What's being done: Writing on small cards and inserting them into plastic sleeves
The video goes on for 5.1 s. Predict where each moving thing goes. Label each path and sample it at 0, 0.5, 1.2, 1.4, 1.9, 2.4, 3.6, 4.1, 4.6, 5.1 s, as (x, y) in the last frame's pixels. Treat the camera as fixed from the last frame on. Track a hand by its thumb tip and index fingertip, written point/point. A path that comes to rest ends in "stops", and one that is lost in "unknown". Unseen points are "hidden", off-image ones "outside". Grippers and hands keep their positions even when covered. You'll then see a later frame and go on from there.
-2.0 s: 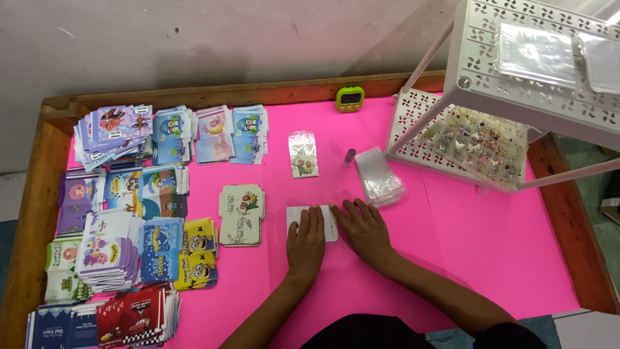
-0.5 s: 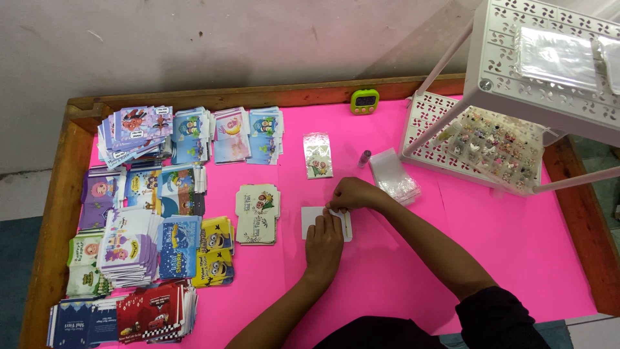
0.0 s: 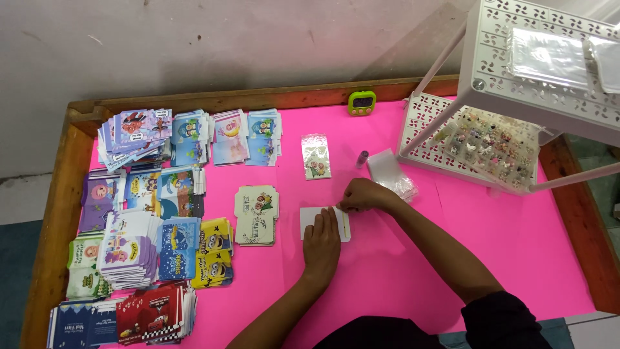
small cream illustrated card envelope: (325, 225) (325, 225) (335, 230) (340, 237) (341, 245) (339, 246) (353, 234) (348, 236) (337, 238) (327, 230)
left hand: (329, 223)/(330, 213) (326, 226)/(330, 210) (338, 218)/(334, 209) (340, 218)/(337, 215) (341, 220)/(339, 220) (338, 221)/(336, 223) (337, 231)/(338, 229) (343, 218)/(339, 217) (332, 209)/(331, 212) (312, 203)/(313, 206)
right hand: (344, 208)/(349, 212) (357, 204)/(363, 208) (347, 216)/(347, 206) (349, 217)/(349, 210) (346, 214)/(345, 216) (343, 217)/(343, 217) (360, 205)/(359, 206) (352, 213)/(351, 210) (348, 220)/(347, 217) (364, 212)/(363, 208)

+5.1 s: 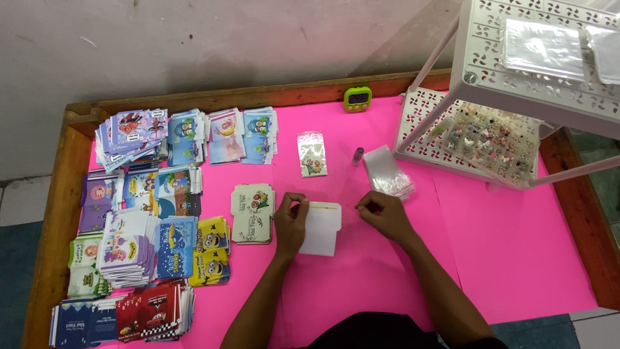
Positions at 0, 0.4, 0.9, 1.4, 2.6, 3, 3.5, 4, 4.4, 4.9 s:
small cream illustrated card envelope: (320, 228) (335, 224) (335, 219) (331, 201) (346, 202) (346, 204) (345, 203) (346, 205) (345, 204) (340, 198)
left hand: (305, 200)/(307, 203) (324, 203)/(321, 198) (322, 204)/(322, 199) (313, 200)/(310, 186) (331, 211)/(321, 188) (330, 210)/(322, 192) (328, 210)/(317, 188) (332, 210)/(337, 204) (334, 214)/(336, 205) (330, 211)/(330, 201)
right hand: (358, 209)/(357, 205) (350, 206)/(348, 202) (358, 195)/(352, 195) (339, 217)/(336, 210) (347, 207)/(363, 181) (346, 206)/(356, 186) (348, 207)/(357, 189) (350, 206)/(358, 190) (349, 207)/(358, 191) (341, 212)/(353, 190)

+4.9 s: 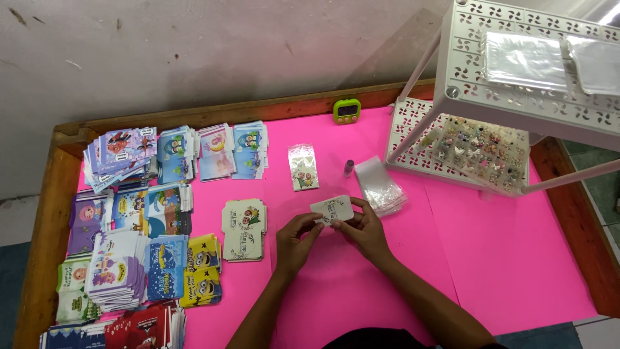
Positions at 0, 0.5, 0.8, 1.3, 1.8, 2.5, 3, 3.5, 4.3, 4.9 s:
left hand: (321, 224)/(320, 215) (321, 224)/(320, 215) (318, 222)/(316, 211) (320, 223)/(304, 200) (321, 220)/(316, 216) (325, 223)/(321, 217) (326, 228)/(323, 218) (325, 226)/(323, 216) (323, 226)/(321, 221) (320, 223)/(318, 222)
right hand: (333, 225)/(344, 202) (336, 221)/(341, 206) (339, 216)/(334, 209) (342, 214)/(338, 209) (340, 215)/(336, 211) (333, 225)/(336, 211) (332, 229)/(338, 205) (335, 229)/(346, 201) (334, 227)/(341, 203) (337, 223)/(333, 212)

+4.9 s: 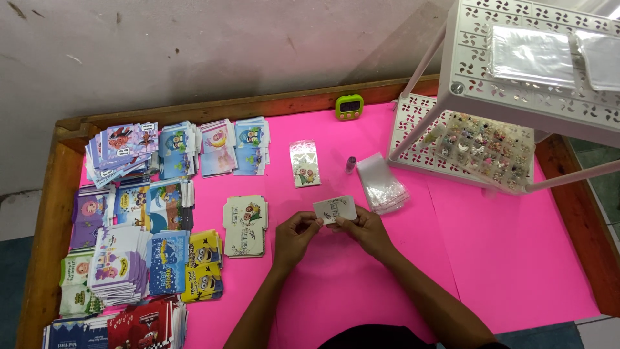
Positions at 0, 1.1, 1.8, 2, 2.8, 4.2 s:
small cream illustrated card envelope: (334, 210) (333, 233) (339, 249) (334, 246) (325, 220) (331, 222)
left hand: (320, 221)/(318, 219) (323, 223)/(322, 219) (328, 227)/(330, 228) (325, 225)/(326, 225) (305, 213)/(306, 210) (318, 219)/(317, 224)
right hand: (337, 221)/(334, 210) (335, 224)/(331, 224) (335, 231)/(336, 237) (337, 232)/(338, 239) (336, 221)/(334, 220) (340, 216)/(337, 213)

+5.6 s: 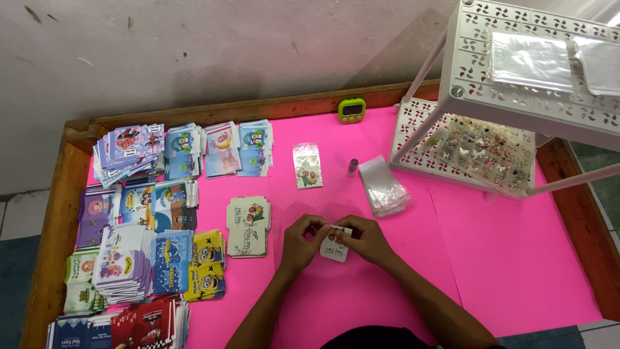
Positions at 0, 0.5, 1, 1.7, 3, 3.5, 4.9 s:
small cream illustrated card envelope: (335, 242) (331, 243) (341, 239) (340, 245) (339, 245) (327, 237) (340, 216)
left hand: (329, 226)/(326, 224) (325, 226)/(324, 226) (317, 222)/(317, 219) (331, 232)/(332, 230) (327, 228)/(328, 229) (312, 220)/(314, 223) (325, 223)/(320, 207)
right hand: (335, 234)/(332, 229) (342, 227)/(338, 227) (343, 226)/(338, 223) (334, 232)/(332, 233) (337, 233)/(339, 235) (341, 231)/(341, 232) (383, 192)/(390, 186)

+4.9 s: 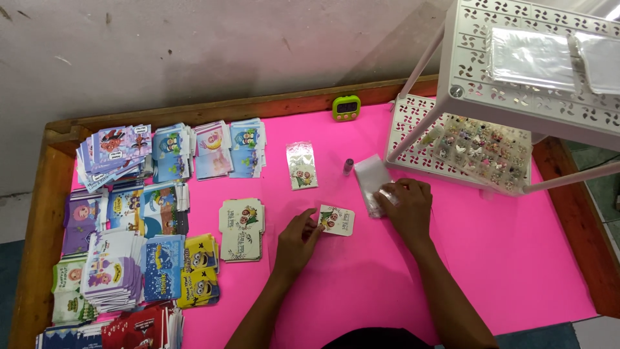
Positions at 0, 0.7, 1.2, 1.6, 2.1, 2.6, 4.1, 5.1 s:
clear plastic sleeve: (375, 184) (363, 210) (302, 218) (296, 221) (299, 216) (299, 218) (312, 220) (332, 217)
left hand: (322, 227)/(315, 211) (329, 234)/(331, 228) (303, 220)/(306, 206) (302, 219)/(302, 205) (299, 217)/(300, 206) (301, 217)/(303, 205) (313, 223)/(303, 203) (314, 225)/(309, 207)
right hand: (380, 193)/(387, 188) (370, 204)/(372, 210) (347, 216)/(347, 209) (334, 233)/(344, 211) (346, 222)/(346, 208) (347, 218)/(350, 206) (342, 227)/(340, 221) (345, 224)/(346, 220)

